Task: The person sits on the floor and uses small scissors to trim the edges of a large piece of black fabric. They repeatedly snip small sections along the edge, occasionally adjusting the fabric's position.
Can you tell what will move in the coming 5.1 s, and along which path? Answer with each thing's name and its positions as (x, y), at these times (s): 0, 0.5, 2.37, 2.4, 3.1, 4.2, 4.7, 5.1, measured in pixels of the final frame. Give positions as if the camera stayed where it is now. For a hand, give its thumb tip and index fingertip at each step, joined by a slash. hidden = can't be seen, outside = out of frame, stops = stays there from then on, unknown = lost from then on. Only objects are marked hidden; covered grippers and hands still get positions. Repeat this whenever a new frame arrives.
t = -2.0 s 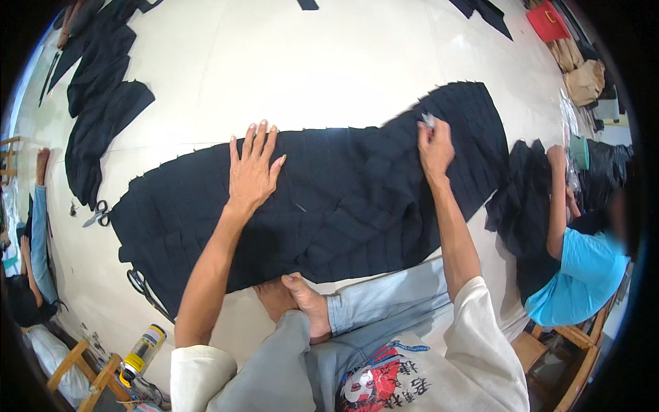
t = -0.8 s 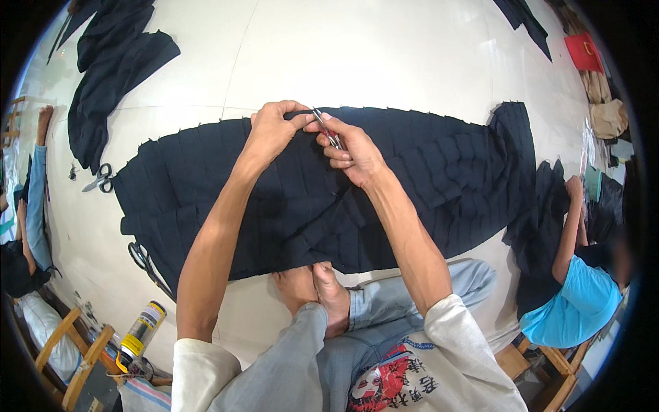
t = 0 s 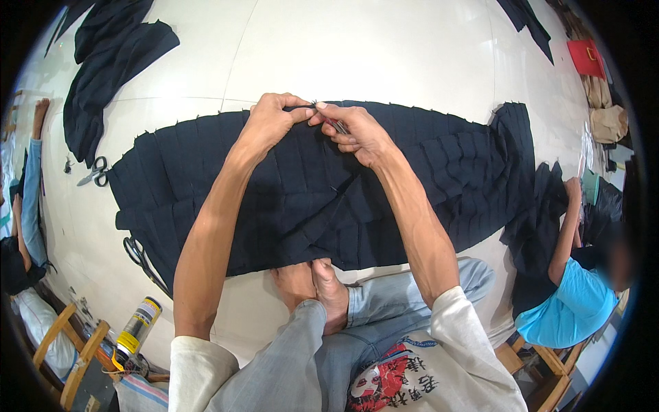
large black pleated fabric: (329, 184) (334, 184) (343, 187) (343, 187) (357, 182) (358, 181) (368, 181) (366, 182)
small red thread snips: (331, 121) (364, 124) (354, 125) (354, 125) (377, 127) (396, 121) stops
left hand: (310, 112)/(309, 111) (333, 110)/(323, 108) (331, 113)/(328, 114) (331, 113)/(329, 114) (360, 109)/(351, 107) (364, 113)/(353, 109) (383, 109)/(375, 106) (381, 109)/(373, 107)
right hand: (322, 105)/(316, 125) (366, 109)/(345, 125) (347, 107)/(339, 128) (347, 107)/(338, 128) (380, 112)/(361, 127) (396, 106)/(376, 118) (402, 113)/(385, 129) (399, 112)/(382, 128)

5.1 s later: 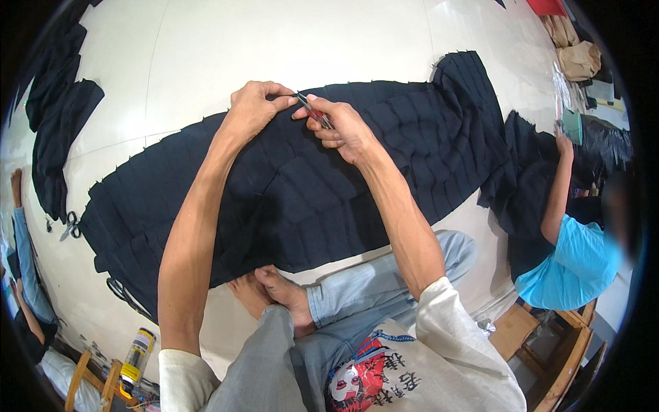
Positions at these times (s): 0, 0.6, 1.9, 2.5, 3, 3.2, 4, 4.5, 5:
large black pleated fabric: (299, 178) (295, 179) (313, 176) (310, 176) (308, 176) (272, 188) (263, 190) (247, 200) (242, 201)
small red thread snips: (313, 111) (314, 108) (335, 106) (367, 95) (436, 106) (400, 142) (462, 114) (264, 152) (247, 147)
left hand: (294, 99)/(289, 99) (291, 100)/(287, 101) (313, 96)/(307, 93) (312, 98)/(306, 94) (275, 145)/(264, 108) (214, 157)/(211, 123) (226, 146)/(207, 122) (234, 144)/(224, 134) (226, 137)/(226, 136)
right hand: (313, 97)/(299, 118) (303, 94)/(300, 115) (332, 91)/(321, 111) (365, 77)/(352, 89) (429, 104)/(439, 106) (393, 137)/(404, 134) (458, 110)/(465, 110) (263, 137)/(252, 157) (246, 131)/(234, 155)

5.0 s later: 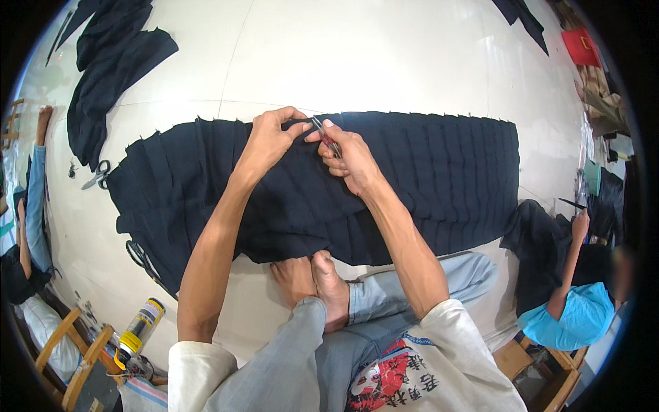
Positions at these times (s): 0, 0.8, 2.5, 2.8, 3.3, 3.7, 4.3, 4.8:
large black pleated fabric: (307, 188) (308, 189) (321, 190) (331, 182) (335, 183) (333, 184) (336, 184) (338, 183)
small red thread snips: (326, 138) (332, 131) (362, 133) (386, 136) (374, 129) (374, 129) (375, 128) (406, 132)
left hand: (306, 124)/(303, 123) (308, 126)/(304, 126) (333, 122)/(326, 122) (355, 117)/(346, 111) (352, 116)/(345, 114) (352, 118)/(345, 117) (350, 117)/(345, 116) (379, 119)/(366, 112)
right hand: (330, 122)/(311, 142) (333, 116)/(320, 137) (358, 116)/(346, 135) (387, 121)/(369, 137) (372, 113)/(362, 133) (369, 112)/(363, 130) (368, 108)/(362, 128) (409, 118)/(391, 131)

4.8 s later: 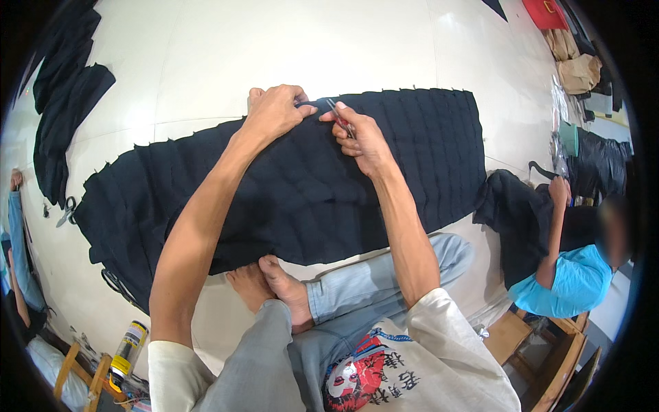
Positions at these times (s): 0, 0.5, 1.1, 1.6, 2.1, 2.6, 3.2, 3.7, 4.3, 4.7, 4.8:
large black pleated fabric: (280, 183) (291, 181) (289, 183) (297, 181) (301, 181) (300, 181) (300, 180) (299, 181) (295, 185) (267, 189) (262, 191)
small red thread snips: (341, 119) (332, 120) (329, 120) (362, 114) (352, 113) (350, 113) (352, 113) (352, 112) (450, 111) (404, 148) (395, 152)
left hand: (313, 111)/(300, 106) (307, 107)/(302, 105) (306, 109)/(302, 107) (334, 105)/(325, 102) (330, 104)/(322, 100) (329, 103)/(324, 101) (330, 103)/(324, 100) (329, 102)/(325, 100) (311, 144)/(303, 109) (210, 155)/(209, 122) (206, 157)/(203, 127)
right hand: (341, 104)/(325, 121) (327, 104)/(318, 126) (319, 103)/(316, 123) (361, 98)/(347, 117) (349, 100)/(339, 120) (343, 98)/(339, 117) (349, 98)/(340, 119) (342, 96)/(337, 116) (440, 104)/(448, 109) (398, 142)/(407, 142) (391, 145)/(399, 144)

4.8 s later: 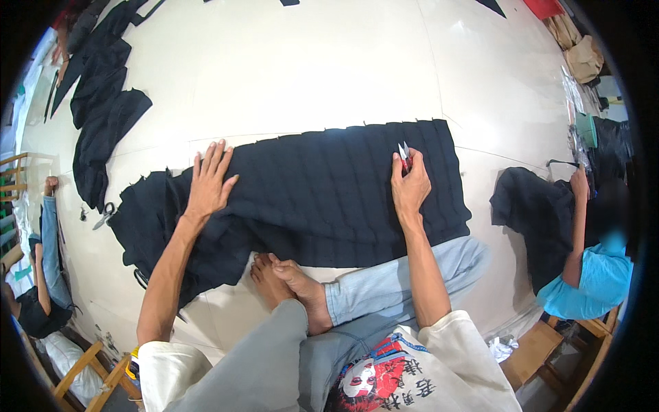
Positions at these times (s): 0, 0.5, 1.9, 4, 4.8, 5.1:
large black pleated fabric: (283, 201) (283, 203) (285, 204) (296, 202) (301, 196) (307, 194)
small red thread snips: (405, 160) (325, 150) (313, 152) (334, 147) (360, 140) (354, 138)
left hand: (234, 173)/(230, 147) (303, 144)/(292, 136) (295, 142)/(293, 140) (313, 140)/(313, 137) (337, 130)/(325, 128) (337, 128)/(331, 124)
right hand: (400, 153)/(408, 152) (327, 134)/(313, 152) (311, 137)/(306, 158) (325, 133)/(325, 151) (359, 126)/(346, 142) (350, 127)/(344, 144)

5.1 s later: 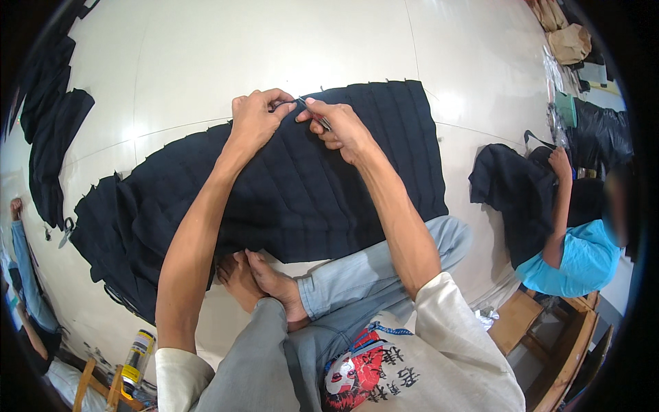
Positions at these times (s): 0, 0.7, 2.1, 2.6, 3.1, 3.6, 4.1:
large black pleated fabric: (266, 182) (266, 184) (280, 184) (282, 179) (296, 177) stops
small red thread snips: (316, 115) (316, 116) (335, 109) (369, 98) (359, 103) (356, 100) (365, 96)
left hand: (296, 105)/(290, 99) (293, 107)/(288, 100) (309, 101)/(306, 96) (325, 98)/(316, 89) (331, 93)/(323, 88) (332, 93)/(328, 90) (330, 91)/(324, 86)
right hand: (312, 102)/(304, 122) (304, 99)/(305, 121) (324, 94)/(323, 115) (370, 83)/(352, 99) (355, 87)/(344, 107) (348, 87)/(344, 107) (360, 82)/(351, 100)

